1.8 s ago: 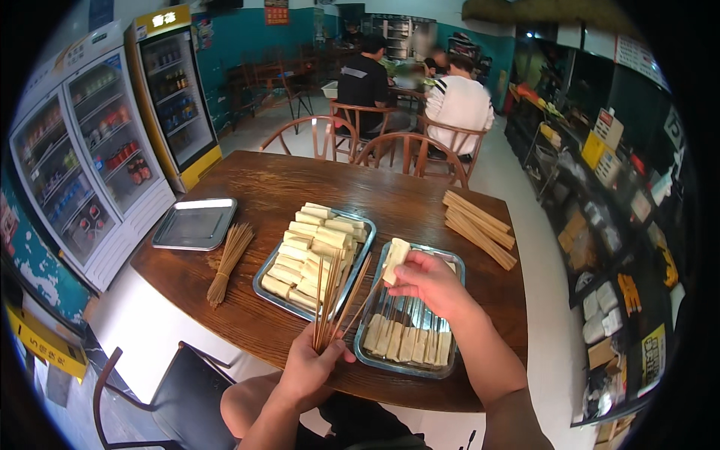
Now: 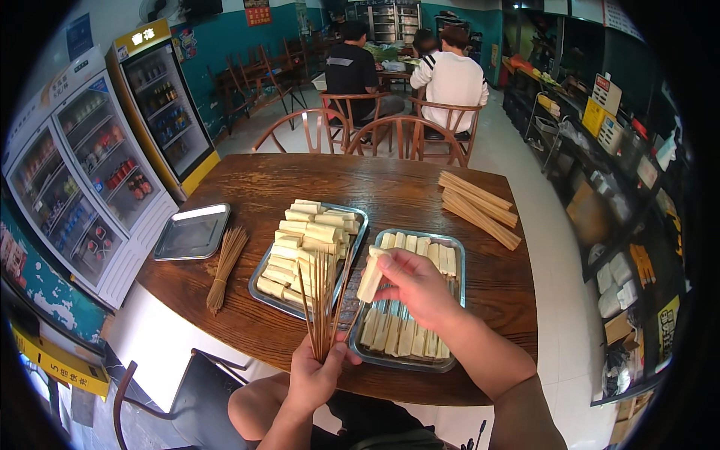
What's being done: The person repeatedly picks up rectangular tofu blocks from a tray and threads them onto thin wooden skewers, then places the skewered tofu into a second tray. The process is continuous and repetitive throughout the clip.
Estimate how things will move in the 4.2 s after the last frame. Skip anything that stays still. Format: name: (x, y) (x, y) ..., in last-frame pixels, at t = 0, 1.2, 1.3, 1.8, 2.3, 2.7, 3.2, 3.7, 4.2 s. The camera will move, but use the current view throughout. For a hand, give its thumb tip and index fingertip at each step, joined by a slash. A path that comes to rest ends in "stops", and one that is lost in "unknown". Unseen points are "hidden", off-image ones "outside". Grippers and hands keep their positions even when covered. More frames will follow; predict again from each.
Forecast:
handheld bunch of wooden skewers: (322, 308) (286, 289) (285, 290) (286, 288) (275, 281) (263, 286) (316, 309) (323, 313) (322, 312)
rectangular tofu block: (371, 276) (433, 255) stops
rectangular tofu block: hidden hidden hidden hidden (320, 255) (326, 252) (380, 248) stops
left hand: (341, 345)/(342, 336) (304, 314)/(311, 312) (305, 315)/(312, 312) (307, 315)/(315, 312) (286, 306)/(297, 306) (281, 311)/(286, 305) (331, 349)/(329, 344) stops
right hand: (385, 256)/(368, 263) (432, 240)/(437, 251) (432, 241)/(438, 252) (434, 257)/(445, 240) (321, 262)/(330, 246) (318, 245)/(329, 246) (386, 240)/(377, 246) (390, 241)/(382, 248) (391, 237)/(383, 246)

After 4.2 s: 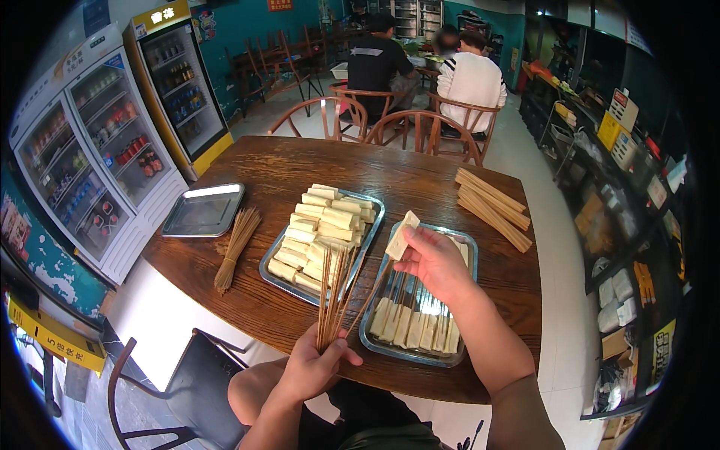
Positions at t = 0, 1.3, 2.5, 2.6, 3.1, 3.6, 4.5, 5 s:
handheld bunch of wooden skewers: (334, 298) (330, 294) (408, 265) (410, 267) (346, 276) (300, 269) (249, 273) (254, 272)
rectangular tofu block: (402, 236) (383, 259) (453, 245) (463, 241) (459, 248) stops
left hand: (344, 340)/(344, 333) (346, 334)/(346, 324) (417, 308)/(421, 297) (415, 309)/(420, 300) (362, 315)/(368, 310) (320, 300)/(328, 296) (277, 293)/(286, 289) (285, 295)/(280, 290)
right hand: (410, 228)/(401, 236) (398, 240)/(384, 243) (457, 242)/(447, 243) (466, 236)/(458, 238) (457, 238)/(463, 239) (458, 246)/(467, 250) (311, 276)/(310, 271) (312, 263)/(313, 248)

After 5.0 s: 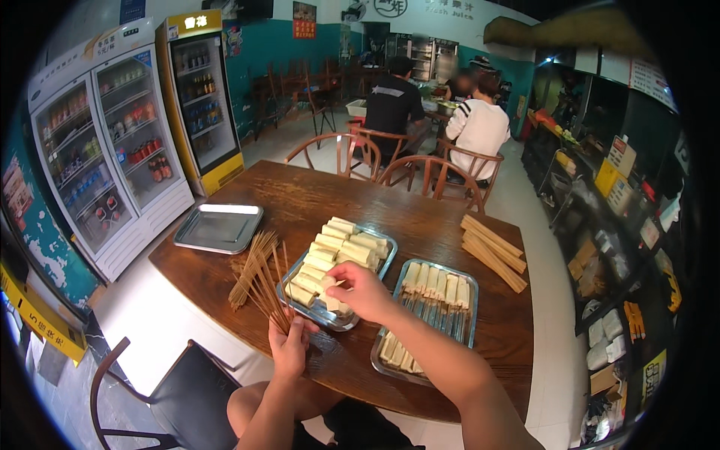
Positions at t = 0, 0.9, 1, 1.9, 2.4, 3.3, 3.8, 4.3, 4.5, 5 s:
handheld bunch of wooden skewers: (271, 292) (378, 322) (377, 322) (374, 319) (370, 316) (371, 315) (344, 301) (340, 302) (314, 294) (269, 282)
rectangular tofu block: (333, 292) (446, 277) (445, 277) (440, 281) (428, 291) (425, 296) (475, 291) stops
left hand: (299, 317)/(295, 312) (379, 361)/(380, 354) (378, 360)/(379, 353) (378, 356)/(378, 348) (377, 353)/(378, 343) (380, 351)/(381, 343) (351, 337)/(360, 335) (345, 338)/(354, 336) (323, 324)/(331, 323) (285, 309)/(294, 309)
right hand: (330, 289)/(331, 276) (452, 270)/(446, 264) (451, 270)/(445, 264) (444, 275)/(442, 265) (431, 287)/(428, 273) (437, 285)/(424, 283) (477, 278)/(475, 279) (470, 284)/(473, 284) (470, 292)/(477, 287) (369, 286)/(370, 270)

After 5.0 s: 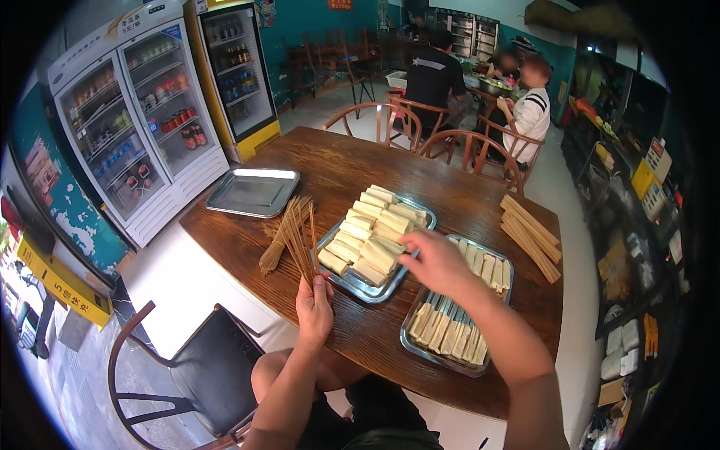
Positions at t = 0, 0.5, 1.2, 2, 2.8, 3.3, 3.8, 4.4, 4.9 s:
handheld bunch of wooden skewers: (303, 247) (299, 251) (292, 254) (379, 304) (379, 303) (377, 296) (379, 294) (286, 268) (296, 274)
rectangular tofu block: (378, 255) (371, 258) (378, 256) (468, 261) (459, 263) (444, 276) (439, 277) (334, 242) (346, 242)
left hand: (317, 277)/(326, 277) (316, 278)/(327, 278) (316, 280)/(319, 278) (384, 346)/(388, 340) (388, 345)/(392, 335) (388, 339)/(394, 327) (391, 335)/(397, 324) (315, 316)/(318, 303) (321, 317)/(325, 304)
right hand: (406, 258)/(408, 242) (382, 259)/(369, 247) (381, 254)/(384, 249) (476, 254)/(465, 255) (465, 259)/(459, 260) (462, 263)/(447, 267) (457, 265)/(440, 270) (413, 353)/(417, 352) (464, 381)/(464, 376)

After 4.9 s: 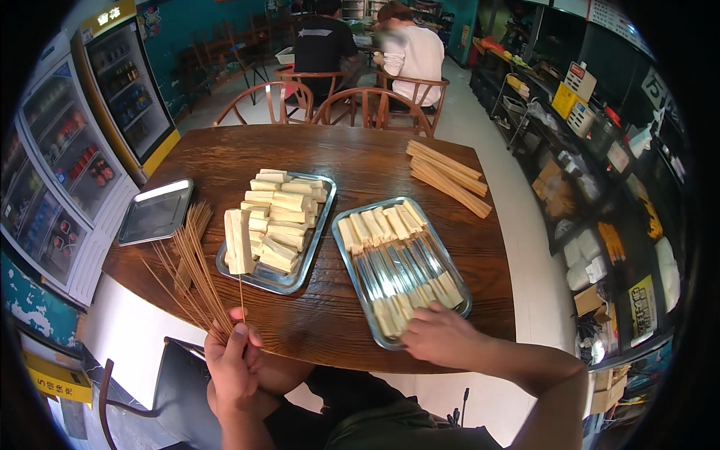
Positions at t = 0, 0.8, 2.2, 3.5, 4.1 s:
handheld bunch of wooden skewers: (200, 290) (273, 256) (242, 223) (247, 260) (309, 282)
metal tray of skewered tofu: (401, 270) (411, 281) (380, 294) (386, 293) (386, 293)
rectangular tofu block: (238, 241) (335, 236) (376, 229) stops
rectangular tofu block: hidden hidden hidden (327, 215) (376, 196)
left hand: (239, 326)/(238, 312) (291, 300)/(295, 292) (257, 266)/(266, 263) (273, 300)/(268, 291) (325, 331)/(323, 316)
right hand: (418, 344)/(416, 338) (472, 239)/(470, 236) (427, 227)/(423, 221) (333, 206)/(323, 211) (380, 190)/(372, 196)

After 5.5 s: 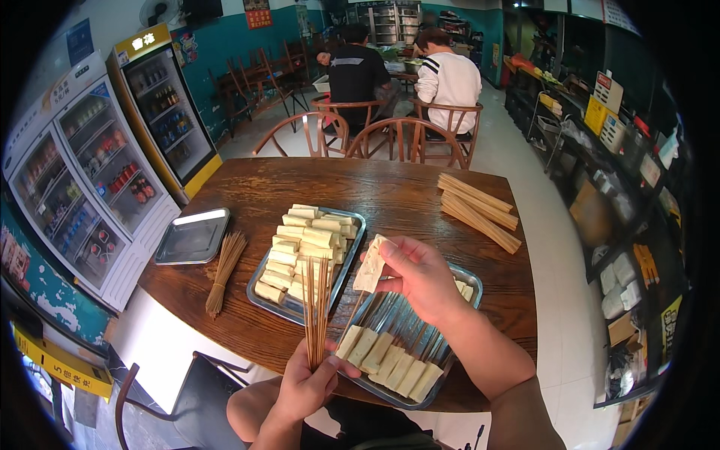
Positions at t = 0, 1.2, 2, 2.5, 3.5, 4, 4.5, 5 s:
handheld bunch of wooden skewers: (316, 315) (318, 300) (404, 288) (233, 281) (279, 279) (275, 277) (281, 280) (270, 282)
rectangular tofu block: (374, 263) (383, 251) (413, 268) (415, 270) hidden hidden hidden hidden
rectangular tofu block: hidden hidden hidden hidden hidden hidden (392, 220) (413, 226)
left hand: (333, 358)/(332, 343) (341, 341)/(342, 334) (386, 319)/(378, 316) (255, 311)/(265, 314) (292, 311)/(290, 304) (289, 310)/(287, 303) (297, 319)/(290, 313) (296, 316)/(292, 307)
right hand: (387, 245)/(373, 248) (399, 230)/(384, 237) (436, 262)/(438, 258) (425, 267)/(422, 252) (363, 224)/(358, 214) (345, 215)/(349, 211) (388, 213)/(381, 203) (422, 236)/(405, 230)

